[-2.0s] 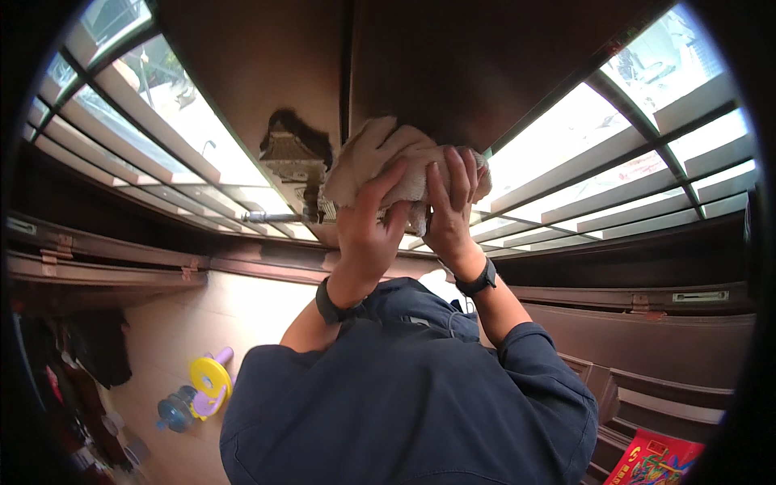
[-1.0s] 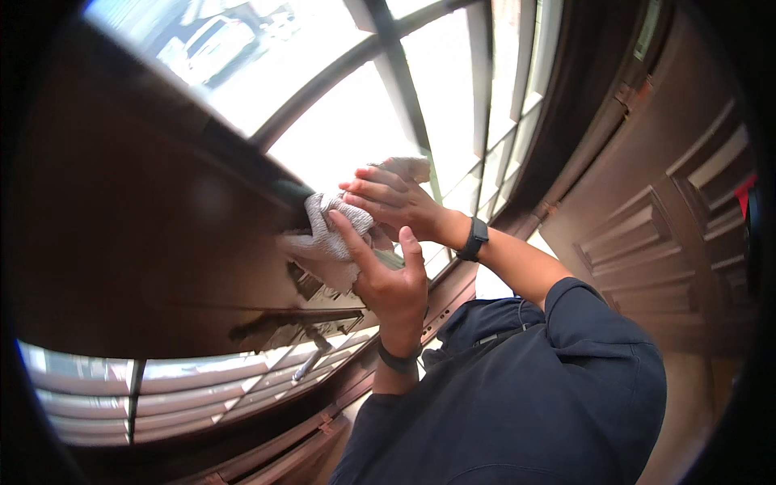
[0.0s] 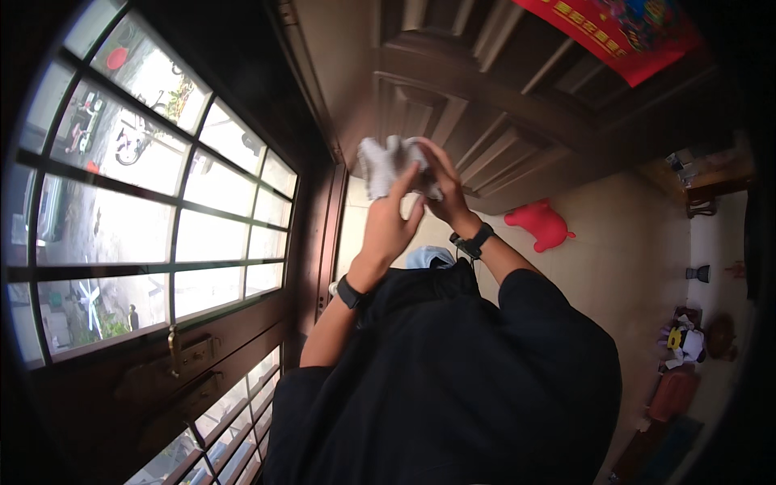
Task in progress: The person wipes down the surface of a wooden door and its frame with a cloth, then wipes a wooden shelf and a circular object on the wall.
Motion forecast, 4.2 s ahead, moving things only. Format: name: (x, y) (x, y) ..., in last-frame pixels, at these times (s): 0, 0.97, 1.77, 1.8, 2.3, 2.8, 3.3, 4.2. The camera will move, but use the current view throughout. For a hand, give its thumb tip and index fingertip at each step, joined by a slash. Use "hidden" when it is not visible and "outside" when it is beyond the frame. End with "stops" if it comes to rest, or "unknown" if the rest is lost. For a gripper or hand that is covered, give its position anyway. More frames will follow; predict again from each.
light gray cleaning cloth: (394, 165) (627, 154) (607, 177) (606, 182) (570, 285) (454, 385) (330, 429) (245, 415)
dark brown paneled wooden door: (509, 85) (509, 85) (509, 85) (509, 85) (507, 142) (397, 138) (260, 237) (175, 216)
left hand: (423, 202)/(415, 165) (629, 192)/(643, 163) (609, 225)/(622, 193) (608, 230)/(621, 199) (572, 322)/(580, 290) (492, 398)/(458, 386) (356, 426)/(304, 432) (238, 414)/(220, 408)
right hand: (418, 180)/(419, 148) (633, 159)/(632, 154) (616, 186)/(618, 176) (615, 192)/(619, 181) (574, 298)/(586, 282) (470, 385)/(475, 377) (367, 423)/(347, 422) (277, 422)/(255, 415)

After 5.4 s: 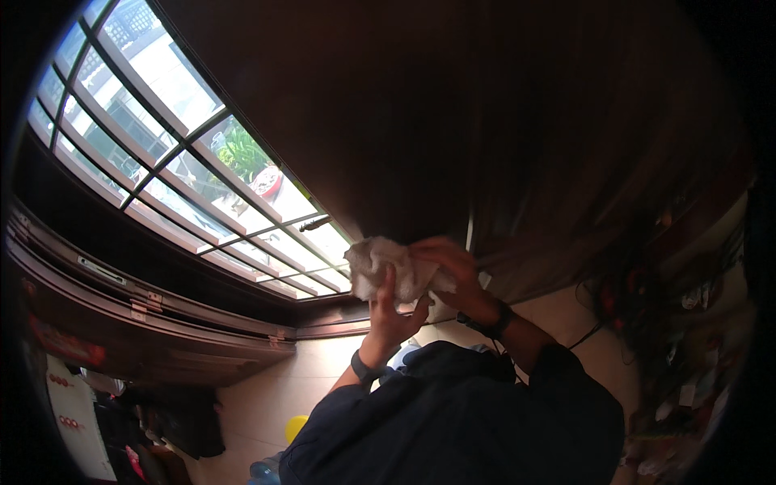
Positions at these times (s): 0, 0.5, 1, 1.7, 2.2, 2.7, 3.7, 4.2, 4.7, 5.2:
light gray cleaning cloth: (390, 267) (414, 267) (473, 227) (432, 215) (420, 185) (363, 238) (380, 223) (368, 234) (384, 254) (416, 222)
dark brown paneled wooden door: (497, 152) (501, 149) (509, 147) (506, 146) (508, 136) (528, 147) (558, 129) (545, 138) (531, 151) (503, 144)
left hand: (423, 298)/(390, 265) (424, 286)/(407, 260) (471, 254)/(453, 223) (439, 240)/(422, 210) (416, 221)/(407, 182) (382, 269)/(348, 230) (394, 256)/(383, 220) (388, 267)/(368, 236) (403, 281)/(385, 257) (436, 252)/(414, 225)
right hand: (414, 285)/(410, 260) (419, 275)/(409, 259) (471, 251)/(497, 218) (437, 235)/(449, 200) (418, 213)/(447, 164) (392, 254)/(389, 231) (398, 252)/(397, 231) (390, 254)/(386, 237) (407, 265)/(405, 256) (437, 226)/(435, 215)

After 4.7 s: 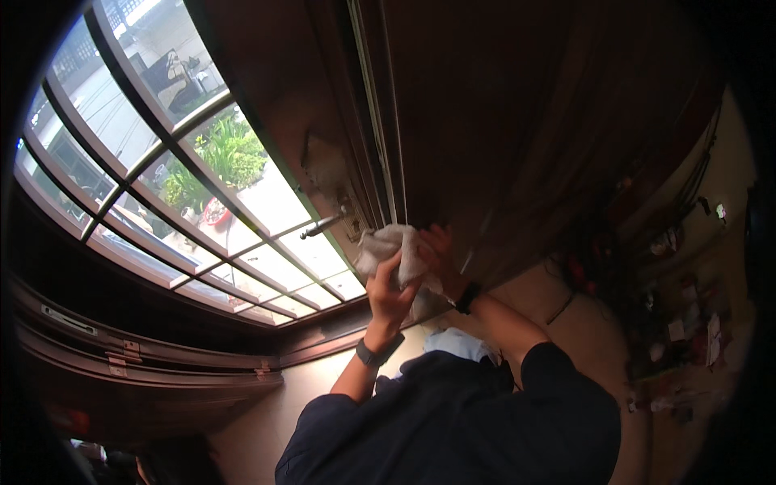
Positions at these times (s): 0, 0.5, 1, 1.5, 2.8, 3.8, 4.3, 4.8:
light gray cleaning cloth: (393, 252) (439, 209) (538, 167) (539, 164) (543, 193) (492, 255) (553, 214) (578, 194)
dark brown paneled wooden door: (509, 139) (497, 130) (502, 125) (503, 128) (485, 156) (426, 178) (485, 148) (506, 157)
left hand: (419, 275)/(401, 253) (457, 237)/(441, 211) (547, 195)/(543, 162) (548, 186)/(545, 160) (552, 212)/(551, 184) (506, 269)/(497, 241) (562, 239)/(556, 208) (583, 215)/(574, 189)
right hand: (413, 260)/(411, 251) (456, 212)/(460, 199) (544, 171)/(555, 156) (549, 171)/(560, 153) (550, 204)/(556, 182) (509, 269)/(498, 251) (558, 226)/(563, 204) (583, 203)/(586, 184)

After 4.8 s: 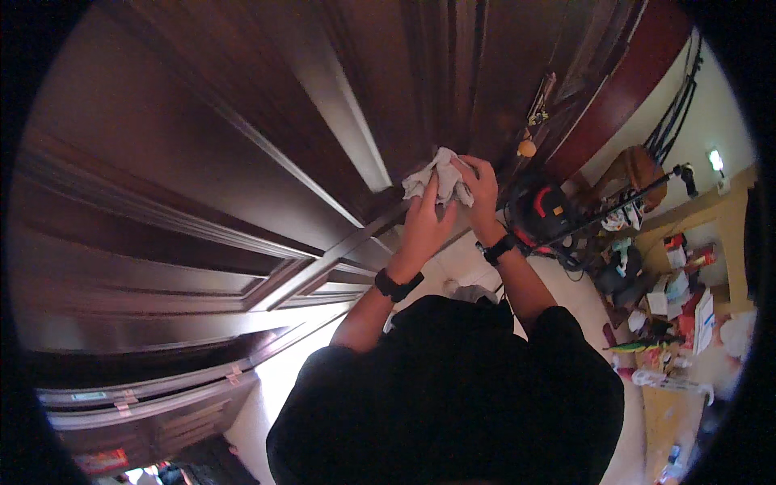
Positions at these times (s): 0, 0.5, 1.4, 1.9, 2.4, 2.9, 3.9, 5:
light gray cleaning cloth: (440, 178) (370, 201) (395, 189) (503, 104) (480, 108) (479, 171) (470, 203) (636, 311)
dark brown paneled wooden door: (303, 176) (293, 186) (319, 182) stops
left hand: (451, 208)/(432, 173) (388, 213)/(364, 196) (408, 205)/(392, 183) (499, 138)/(503, 102) (512, 156)/(495, 109) (493, 206)/(486, 168) (485, 232)/(475, 199) (630, 320)/(631, 311)
right hand: (456, 186)/(452, 161) (402, 203)/(386, 183) (422, 199)/(411, 172) (498, 121)/(516, 99) (484, 134)/(508, 99) (475, 189)/(492, 166) (477, 228)/(481, 199) (625, 325)/(646, 298)

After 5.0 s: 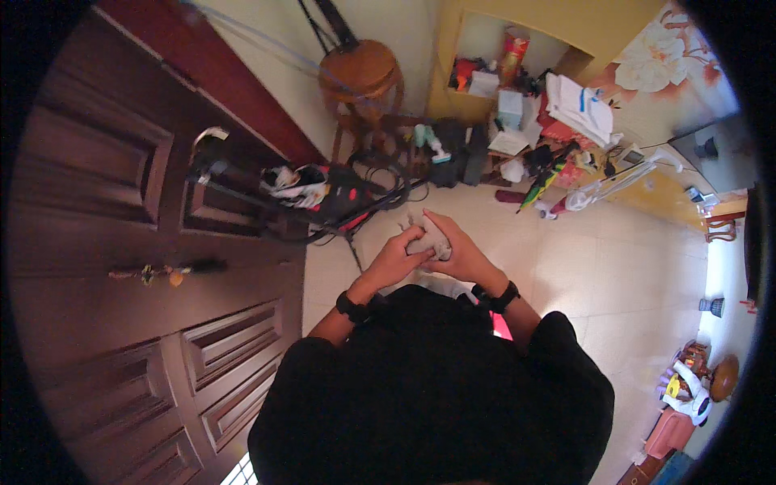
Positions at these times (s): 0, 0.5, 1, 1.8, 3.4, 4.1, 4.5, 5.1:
light gray cleaning cloth: (428, 239) (510, 126) (519, 10) (578, 22) (590, 6) (634, 47) (609, 47) outside
left hand: (429, 253)/(425, 240) (518, 151)/(513, 112) (525, 40)/(514, 9) (572, 39)/(579, 17) (594, 10)/outside (627, 51)/(637, 43) (600, 54)/(610, 46) outside
right hand: (425, 267)/(423, 216) (509, 146)/(517, 111) (521, 35)/(519, 6) (574, 28)/(588, 23) (573, 12)/(589, 1) (621, 48)/(631, 47) (592, 46)/(613, 51) outside

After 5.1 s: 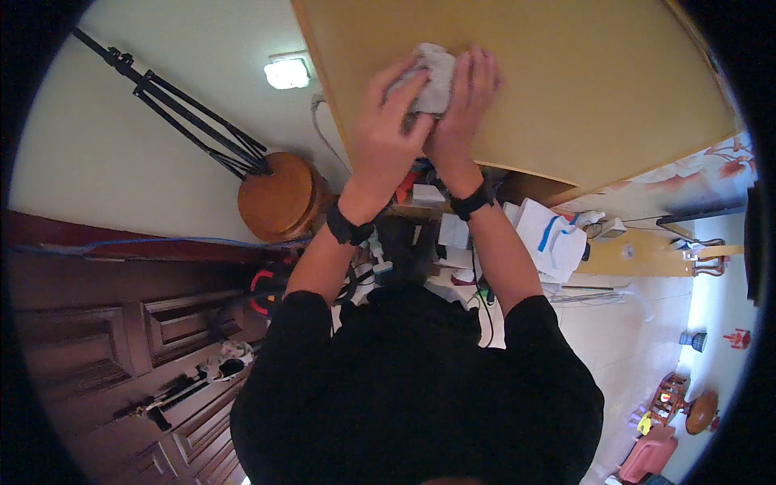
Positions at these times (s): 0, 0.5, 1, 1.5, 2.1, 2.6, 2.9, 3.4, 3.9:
light gray cleaning cloth: (428, 80) (407, 152) (468, 173) (434, 170) (424, 184) (311, 214) (291, 217) (323, 198) (272, 203)
left hand: (425, 115)/(427, 83) (398, 164)/(393, 150) (457, 180)/(455, 168) (430, 177)/(425, 167) (422, 198)/(413, 181) (326, 230)/(302, 212) (304, 226)/(286, 212) (330, 211)/(322, 195) (279, 214)/(270, 204)
right hand: (426, 94)/(466, 60) (413, 176)/(414, 143) (467, 193)/(477, 166) (440, 186)/(442, 164) (436, 201)/(431, 173) (333, 223)/(314, 200) (307, 224)/(294, 209) (339, 210)/(332, 193) (281, 216)/(270, 201)

